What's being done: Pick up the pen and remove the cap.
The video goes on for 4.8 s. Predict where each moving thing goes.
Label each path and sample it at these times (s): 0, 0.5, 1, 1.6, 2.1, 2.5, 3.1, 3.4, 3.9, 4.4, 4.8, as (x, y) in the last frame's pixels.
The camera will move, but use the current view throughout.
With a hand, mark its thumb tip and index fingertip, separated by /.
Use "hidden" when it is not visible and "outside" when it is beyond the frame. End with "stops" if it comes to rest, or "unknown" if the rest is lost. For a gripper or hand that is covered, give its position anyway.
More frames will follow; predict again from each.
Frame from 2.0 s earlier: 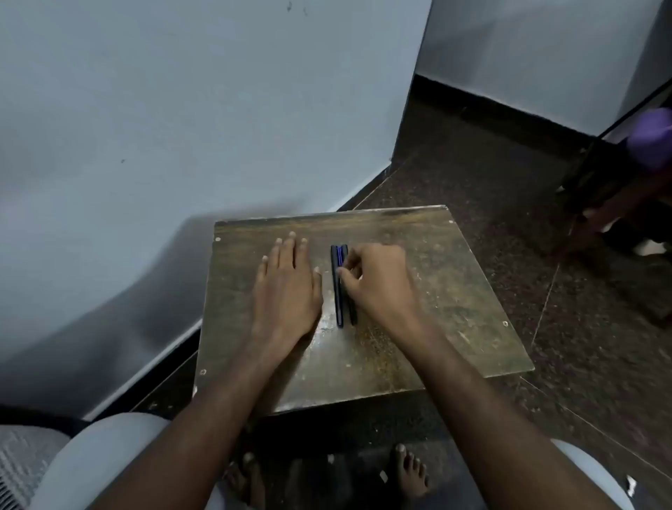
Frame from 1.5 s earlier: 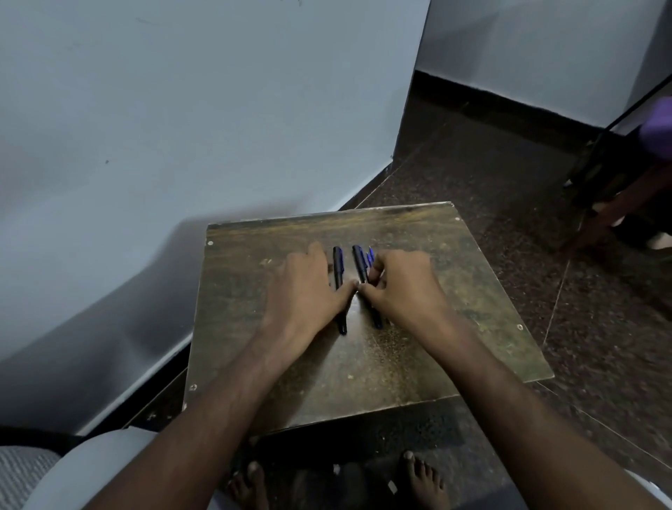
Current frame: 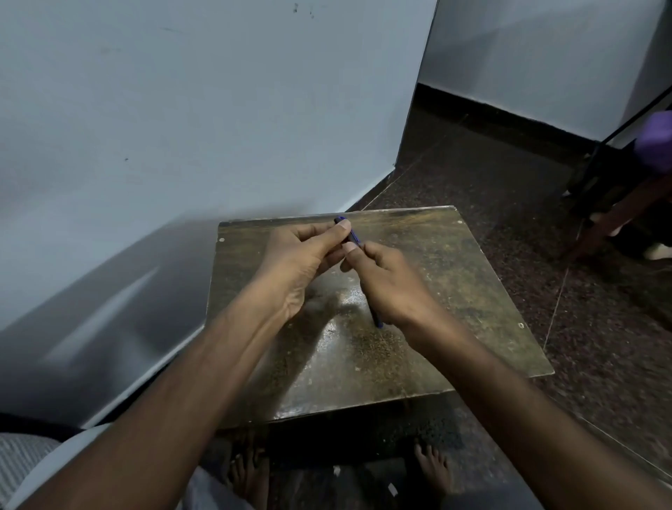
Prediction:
black pen barrel: (355, 243) (374, 292) (354, 273) (361, 271) (362, 275) (366, 274) (357, 286) (366, 286) (369, 290) (368, 289) (361, 275)
black pen cap: (343, 224) (322, 258) stops
blue and black pen tip section: hidden (353, 252) (351, 227) (352, 232) (352, 235) (353, 234) (342, 229) (351, 229) (302, 257) (316, 271) hidden
blue ink refill: hidden hidden hidden hidden hidden hidden hidden hidden (352, 240) (363, 234) (379, 222)
left hand: (347, 226)/(345, 234) (327, 251)/(313, 255) (349, 220)/(366, 230) (350, 217)/(358, 220) (350, 219)/(358, 222) (352, 218)/(360, 222) (361, 217)/(341, 240) (353, 218)/(360, 230) (310, 245)/(295, 253) (338, 227)/(334, 231) (377, 266)/(364, 265)
right hand: (350, 238)/(343, 268) (364, 266)/(350, 280) (351, 254)/(336, 260) (355, 239)/(345, 258) (350, 256)/(352, 263) (352, 250)/(352, 262) (341, 273)/(354, 268) (348, 266)/(356, 257) (353, 273)/(358, 266) (356, 258)/(361, 258) (364, 239)/(373, 246)

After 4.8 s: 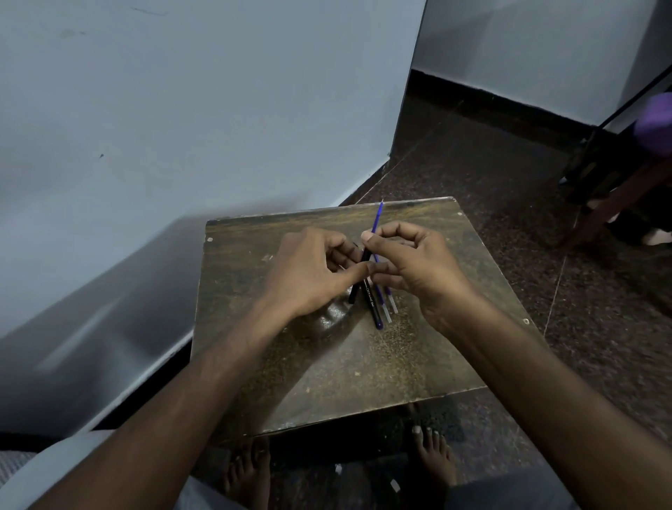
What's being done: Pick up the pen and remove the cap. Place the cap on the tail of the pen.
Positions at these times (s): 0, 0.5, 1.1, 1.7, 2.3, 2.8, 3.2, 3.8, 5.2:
black pen barrel: (359, 276) (353, 268) (353, 267) (351, 265) (356, 266) (352, 267) (314, 245) (318, 240) (288, 223)
blue ink refill: (377, 219) (448, 203) (437, 261) hidden hidden hidden hidden (409, 237) (409, 237)
blue ink refill: (392, 300) (392, 300) (392, 300) (396, 273) (401, 230) (345, 237) (345, 237) (309, 163) (266, 173)
left hand: (375, 265)/(361, 263) (365, 261)/(355, 258) (365, 260)/(354, 257) (363, 257)/(353, 256) (367, 259)/(358, 257) (364, 260)/(355, 257) (325, 232)/(312, 240) (329, 231)/(316, 236) (297, 208)/(287, 216)
right hand: (361, 236)/(370, 243) (446, 191)/(445, 206) (419, 242)/(430, 249) (397, 262)/(406, 268) (393, 232)/(394, 252) (390, 214)/(386, 218) (344, 222)/(346, 221) (341, 181)/(347, 184) (308, 278)/(307, 241)

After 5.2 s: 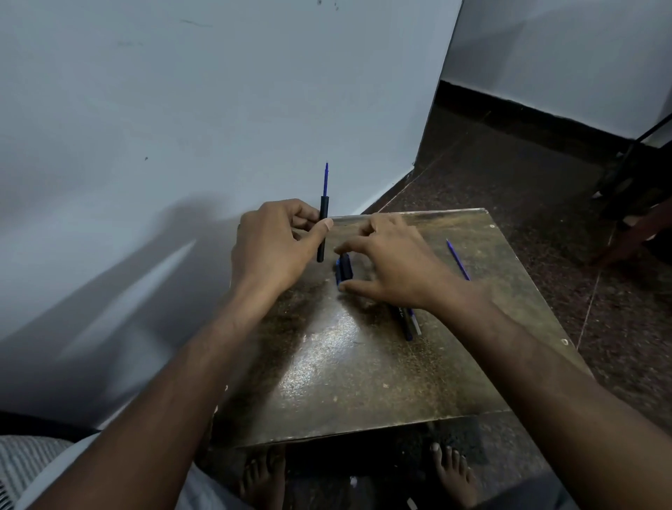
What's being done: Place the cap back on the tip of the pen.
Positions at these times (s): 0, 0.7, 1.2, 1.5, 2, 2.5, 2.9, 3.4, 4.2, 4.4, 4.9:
black pen barrel: (322, 229) (333, 235) (362, 254) (365, 257) (364, 256) (368, 248) (366, 250) (369, 254) stops
blue and black pen tip section: (338, 272) (365, 221) (414, 200) (413, 190) (396, 199) (387, 211) (381, 215) (383, 216) (391, 221) (387, 216) (382, 215)
blue ink refill: (326, 181) (330, 184) (384, 220) (390, 224) (381, 229) hidden hidden hidden hidden hidden hidden
left hand: (331, 215)/(321, 222) (340, 226)/(332, 227) (371, 255)/(360, 256) (373, 259)/(362, 260) (371, 257)/(359, 256) (373, 247)/(368, 243) (372, 243)/(369, 242) (377, 248)/(373, 248) (381, 254)/(377, 259) stops
right hand: (339, 285)/(338, 248) (364, 248)/(361, 216) (403, 218)/(418, 194) (405, 194)/(420, 179) (393, 207)/(403, 189) (381, 223)/(383, 211) (385, 203)/(375, 208) (387, 200)/(382, 210) (383, 205)/(391, 222) (397, 189)/(379, 206) (385, 205)/(373, 208)

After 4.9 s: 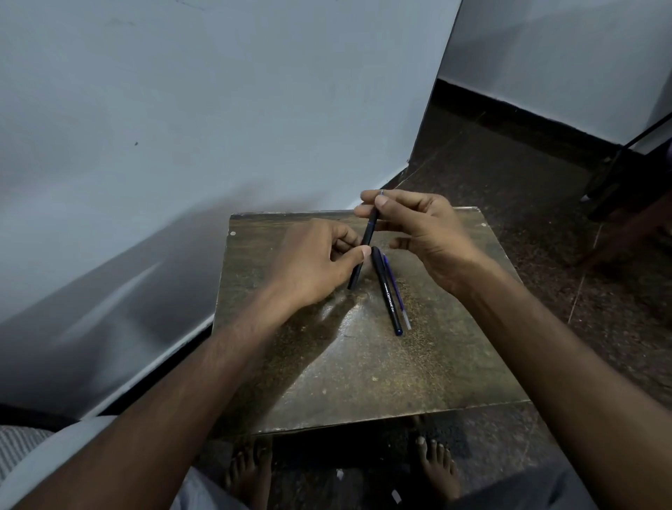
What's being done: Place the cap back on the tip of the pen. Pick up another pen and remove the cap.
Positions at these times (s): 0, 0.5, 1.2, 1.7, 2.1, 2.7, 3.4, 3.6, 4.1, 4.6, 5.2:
black pen barrel: (363, 252) (364, 255) (319, 239) (318, 239) (347, 244) (353, 252) (345, 292) (355, 301) (356, 299) (341, 311) (341, 311)
black pen barrel: (388, 295) (388, 295) (388, 295) (388, 295) (388, 295) (388, 295) (388, 295) (388, 295) (385, 288) (360, 260) (364, 231)
black pen cap: hidden hidden (339, 262) (337, 262) (399, 181) (375, 213) (341, 249) (351, 264) (348, 258) hidden hidden
black pen cap: (378, 261) (378, 261) (378, 261) (378, 261) (378, 261) (378, 261) (378, 261) (378, 261) (374, 252) (367, 212) (373, 215)
blue and black pen tip section: (376, 209) (377, 213) (329, 199) (329, 200) (363, 212) hidden hidden hidden hidden hidden hidden
left hand: (368, 247)/(366, 251) (369, 249)/(373, 258) (328, 234)/(331, 238) (323, 234)/(323, 241) (348, 246)/(351, 248) (360, 249)/(357, 263) (357, 284)/(344, 290) (365, 288)/(343, 298) (352, 247)/(344, 273) (363, 241)/(371, 234) (358, 229)/(372, 252)
right hand: (379, 200)/(367, 202) (379, 204)/(366, 205) (348, 194)/(347, 212) (335, 260)/(342, 259) (398, 180)/(395, 187) (367, 218)/(371, 221) (379, 232)/(393, 242) (376, 267)/(398, 274) (374, 269)/(398, 278) (368, 231)/(370, 246) (376, 215)/(374, 222)

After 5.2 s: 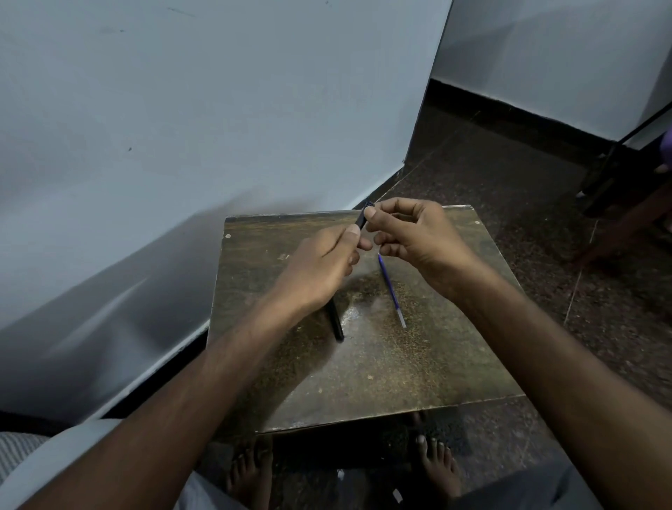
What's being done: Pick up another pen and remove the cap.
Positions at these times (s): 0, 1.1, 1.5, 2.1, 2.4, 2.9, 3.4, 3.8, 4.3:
black pen barrel: (356, 230) (322, 227) (347, 249) (371, 273) (374, 271) (381, 270) (379, 276) (380, 280) (403, 270)
black pen cap: (365, 215) (349, 271) stops
blue and black pen tip section: hidden (327, 205) (334, 199) (353, 225) (361, 229) (361, 224) (359, 222) (354, 212) (327, 234)
blue ink refill: hidden hidden hidden hidden hidden hidden hidden (376, 242) (391, 227)
left hand: (351, 229)/(366, 252) (321, 217)/(342, 224) (339, 215)/(350, 213) (359, 222)/(361, 219) (363, 207)/(375, 222) (369, 221)/(368, 209) (370, 218)/(361, 224) (356, 211)/(356, 210) (331, 222)/(322, 240)
right hand: (369, 215)/(368, 222) (341, 262)/(355, 267) (353, 238)/(338, 251) (362, 268)/(359, 269) (363, 263)/(362, 264) (364, 264)/(368, 261) (357, 268)/(370, 265) (357, 278)/(372, 272) (381, 265)/(396, 262)

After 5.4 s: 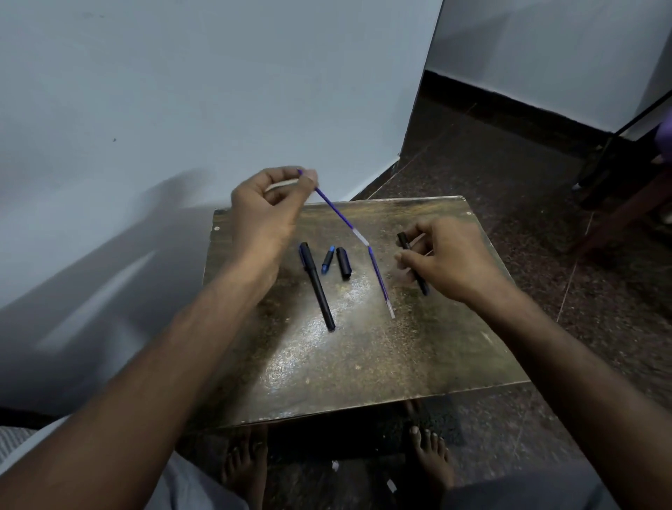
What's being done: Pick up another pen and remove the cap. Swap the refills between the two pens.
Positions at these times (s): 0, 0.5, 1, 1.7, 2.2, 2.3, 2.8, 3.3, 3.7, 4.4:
black pen barrel: (414, 264) (480, 257) (470, 258) (453, 264) (391, 278) (386, 276) (384, 268) (384, 253) (378, 260) (376, 271)
blue and black pen tip section: (329, 260) (329, 260) (329, 260) (329, 260) (329, 260) (329, 260) (329, 260) (329, 260) (332, 250) (331, 192)
blue ink refill: (381, 281) (381, 281) (390, 282) (386, 277) (346, 198) (345, 198) (343, 198) (374, 207) (363, 213) (353, 222)
blue ink refill: (334, 207) (435, 286) (434, 302) stops
left hand: (312, 176)/(306, 177) (411, 241)/(399, 252) (398, 272)/(362, 281) (384, 272)/(358, 281) (342, 194)/(343, 212) (340, 194)/(341, 209) (344, 198)/(342, 211) (330, 214)/(330, 216) (333, 250)/(326, 248) (328, 184)/(332, 198)
right hand: (399, 253)/(401, 249) (463, 244)/(470, 240) (454, 248)/(461, 243) (435, 256)/(441, 248) (372, 273)/(377, 262) (367, 269)/(372, 260) (365, 261)/(371, 251) (366, 248)/(372, 237) (360, 257)/(368, 248) (357, 261)/(361, 255)

